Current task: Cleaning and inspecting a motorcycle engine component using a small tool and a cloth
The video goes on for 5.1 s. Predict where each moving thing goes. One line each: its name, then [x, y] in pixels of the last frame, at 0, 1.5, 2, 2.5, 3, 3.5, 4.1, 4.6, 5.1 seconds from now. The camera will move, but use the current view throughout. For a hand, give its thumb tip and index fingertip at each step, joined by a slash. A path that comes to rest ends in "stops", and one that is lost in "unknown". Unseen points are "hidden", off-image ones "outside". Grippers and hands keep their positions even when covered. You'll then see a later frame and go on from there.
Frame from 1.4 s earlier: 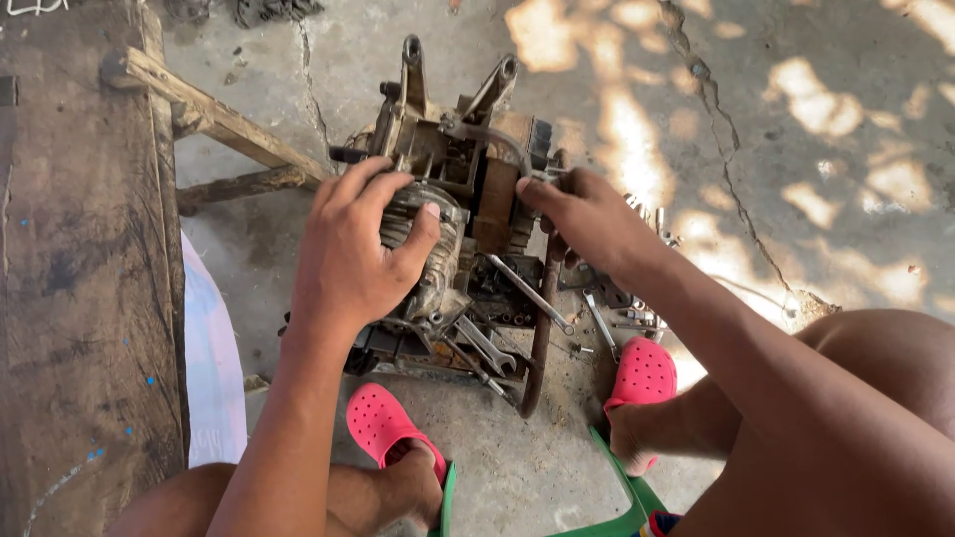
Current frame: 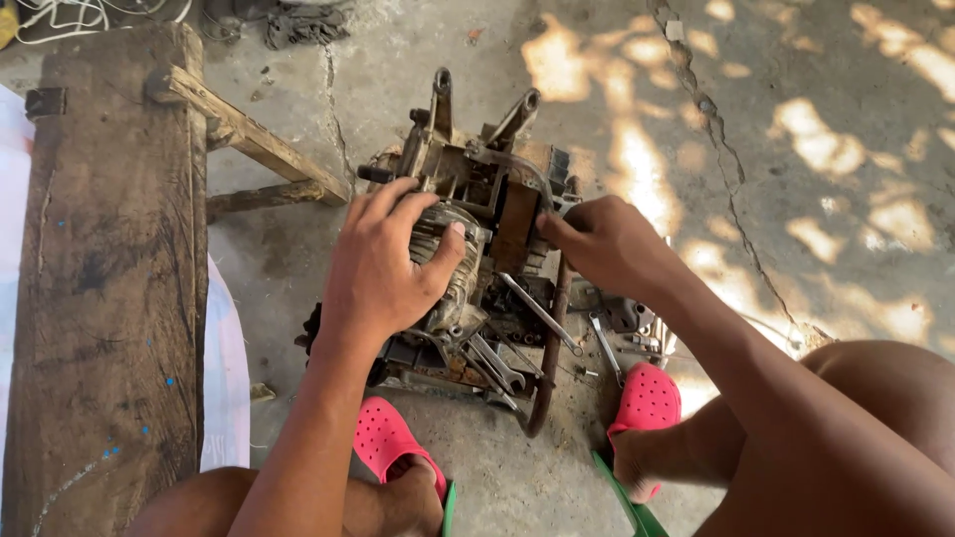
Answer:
curved metal engine lever: [515, 161] [515, 162] [519, 137] [519, 149] [518, 147] [458, 94] stops
right hand: [546, 224]/[564, 266] [561, 181]/[589, 230] [575, 153]/[606, 183] [570, 173]/[579, 219] [554, 168]/[572, 207] [732, 44]/[746, 71] [512, 195]/[500, 156] [479, 162]/[496, 152] [565, 167]/[598, 118]

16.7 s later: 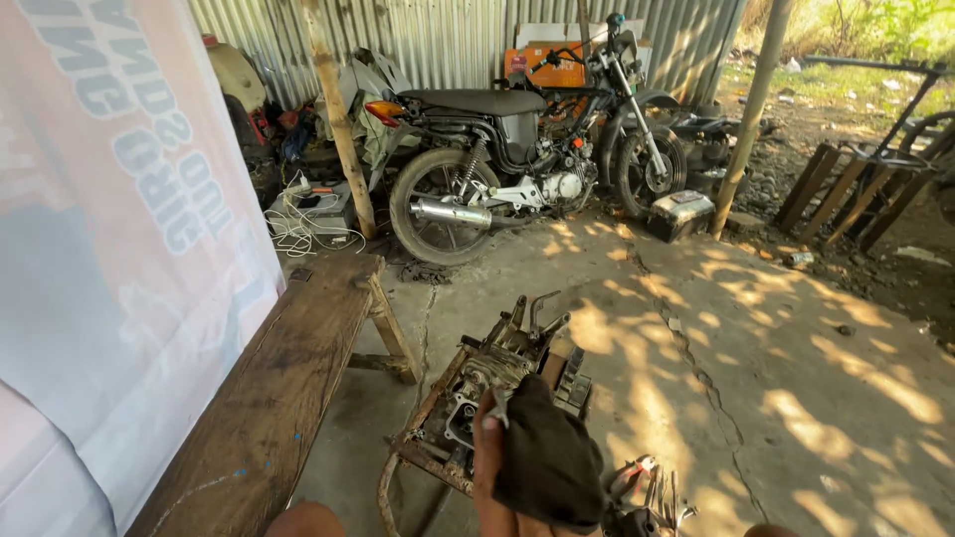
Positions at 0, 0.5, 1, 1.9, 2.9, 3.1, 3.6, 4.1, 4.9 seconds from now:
silver metal valve cover: [498, 415] [526, 442] [528, 426] [494, 422] [518, 420] [514, 423] [516, 424] [501, 414] [508, 424]
black cloth: hidden hidden [593, 469] [542, 457] [566, 441] [562, 444] [565, 444] [549, 449] [556, 440]
left hand: [510, 426]/[500, 390] [521, 438]/[498, 396] [520, 427]/[518, 392] [487, 423]/[485, 391] [520, 424]/[499, 395] [517, 425]/[501, 397] [517, 425]/[511, 398] [506, 426]/[480, 391] [509, 426]/[501, 398]

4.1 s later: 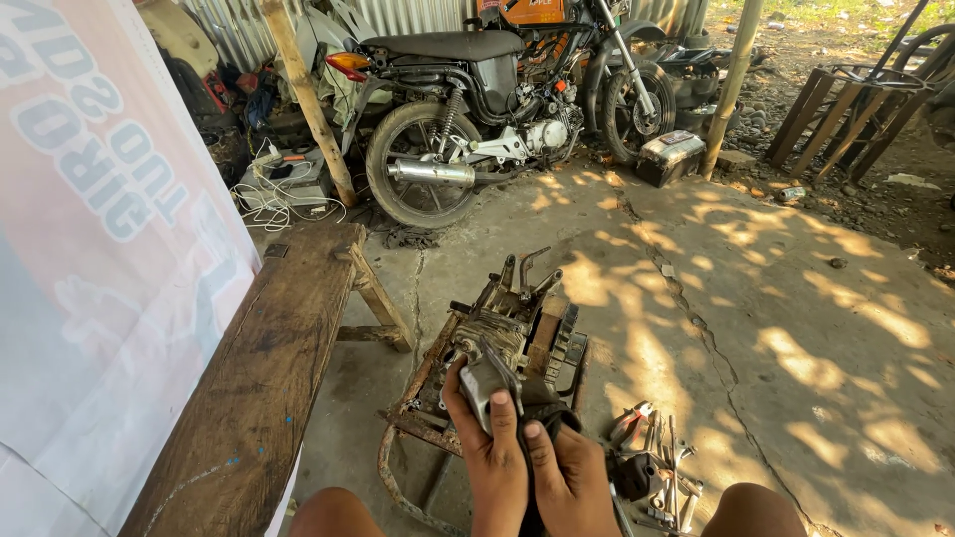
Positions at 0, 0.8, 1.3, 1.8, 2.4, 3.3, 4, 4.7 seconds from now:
silver metal valve cover: [489, 383] [498, 392] [502, 401] [499, 396] [492, 406] [529, 445] [517, 425] [511, 423]
black cloth: [543, 416] [550, 405] [553, 424] [546, 421] [575, 436] [588, 450] [612, 427] [567, 473]
left hand: [495, 397]/[465, 360] [499, 396]/[489, 365] [504, 401]/[487, 366] [502, 396]/[491, 364] [450, 400]/[492, 373] [506, 409]/[547, 405] [475, 405]/[524, 386] [464, 418]/[505, 374]
right hand: [532, 432]/[529, 459] [554, 433]/[565, 476] [546, 435]/[553, 479] [524, 440]/[530, 448] [616, 413]/[583, 432] [574, 415]/[577, 426] [657, 393]/[632, 387] [562, 427]/[547, 432]

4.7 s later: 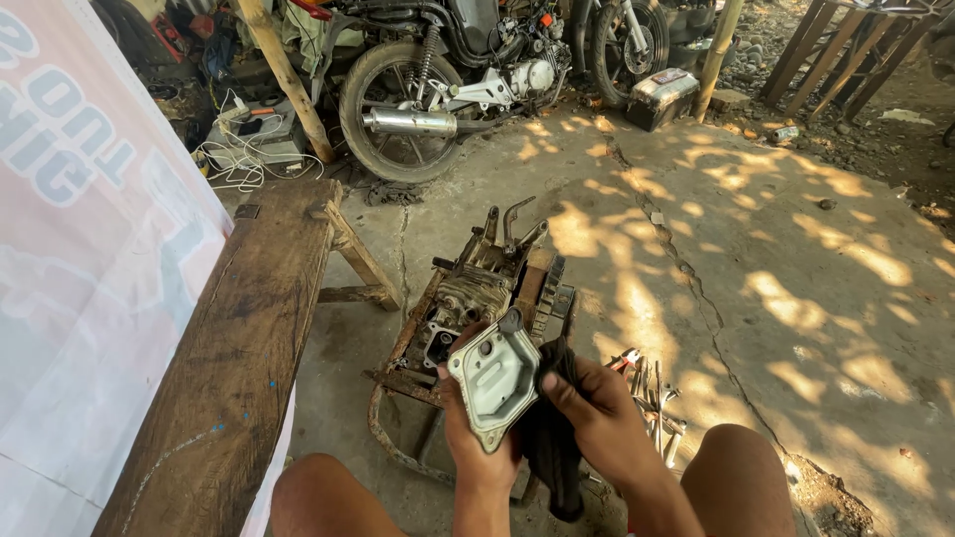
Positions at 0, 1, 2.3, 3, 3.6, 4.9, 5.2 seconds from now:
silver metal valve cover: [494, 379] [505, 379] [523, 362] [490, 383] [512, 397] stops
black cloth: [552, 425] [566, 431] [568, 432] [573, 386] [576, 427] stops
left hand: [445, 376]/[487, 329] [467, 370]/[493, 322] [481, 381]/[499, 318] [424, 363]/[477, 338] [473, 360]/[516, 347] [476, 357]/[514, 345] [488, 359]/[529, 349]
right hand: [546, 380]/[532, 386] [565, 357]/[560, 383] [582, 349]/[567, 354] [576, 378]/[569, 355] [563, 376]/[549, 362] [553, 407]/[539, 398] [557, 375]/[557, 390]

